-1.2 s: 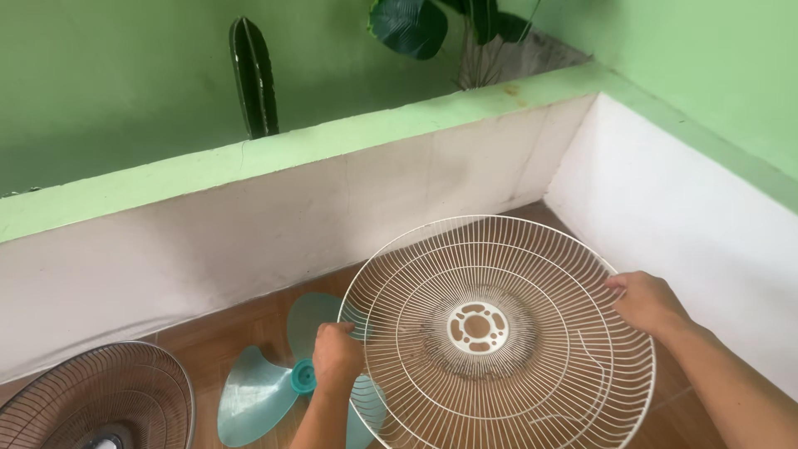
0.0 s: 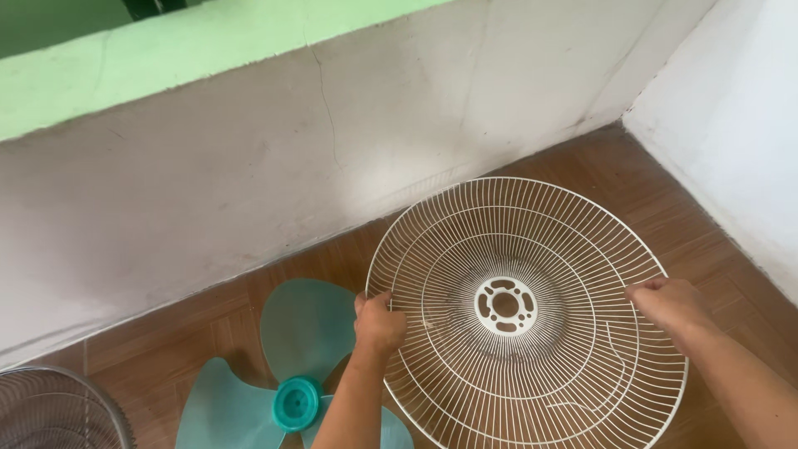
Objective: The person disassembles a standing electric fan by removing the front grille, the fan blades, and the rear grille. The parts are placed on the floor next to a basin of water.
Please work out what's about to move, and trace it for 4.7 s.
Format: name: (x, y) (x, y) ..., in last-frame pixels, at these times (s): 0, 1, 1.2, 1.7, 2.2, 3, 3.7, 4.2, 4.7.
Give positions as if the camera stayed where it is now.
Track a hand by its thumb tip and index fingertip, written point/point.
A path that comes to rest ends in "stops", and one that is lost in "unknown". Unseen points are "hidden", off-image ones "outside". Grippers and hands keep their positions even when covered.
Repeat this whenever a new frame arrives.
left hand: (392, 321)/(388, 293) (420, 326)/(408, 290) (427, 329)/(416, 295) (435, 350)/(421, 313) (441, 366)/(430, 322) (381, 425)/(364, 364) outside outside unknown
right hand: (631, 295)/(633, 297) (596, 296)/(599, 270) (584, 299)/(581, 269) (591, 299)/(583, 268) (597, 287)/(583, 251) (511, 278)/(487, 238) (224, 349)/(202, 304) outside outside

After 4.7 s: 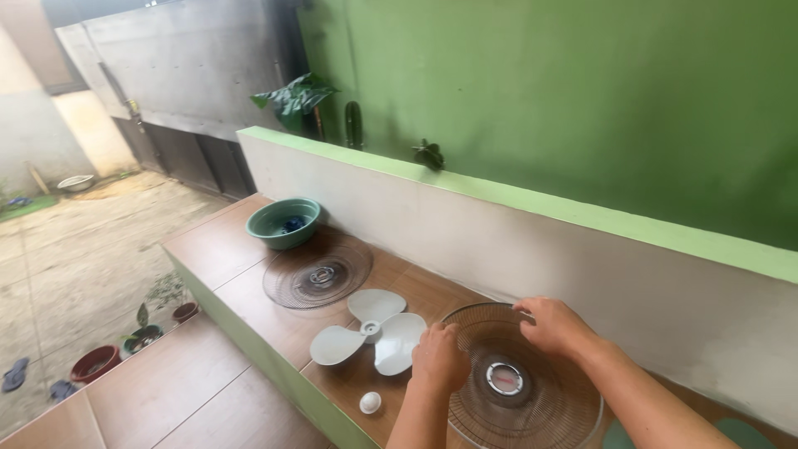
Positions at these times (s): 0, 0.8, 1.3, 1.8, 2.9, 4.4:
left hand: (458, 353)/(456, 327) (357, 296)/(348, 278) (310, 275)/(305, 275) (285, 259)/(287, 265) (215, 237)/(215, 239) (213, 184)/(213, 182)
right hand: (526, 323)/(517, 307) (396, 260)/(387, 248) (345, 249)/(336, 241) (322, 234)/(316, 225) (241, 209)/(236, 202) (235, 165)/(235, 160)

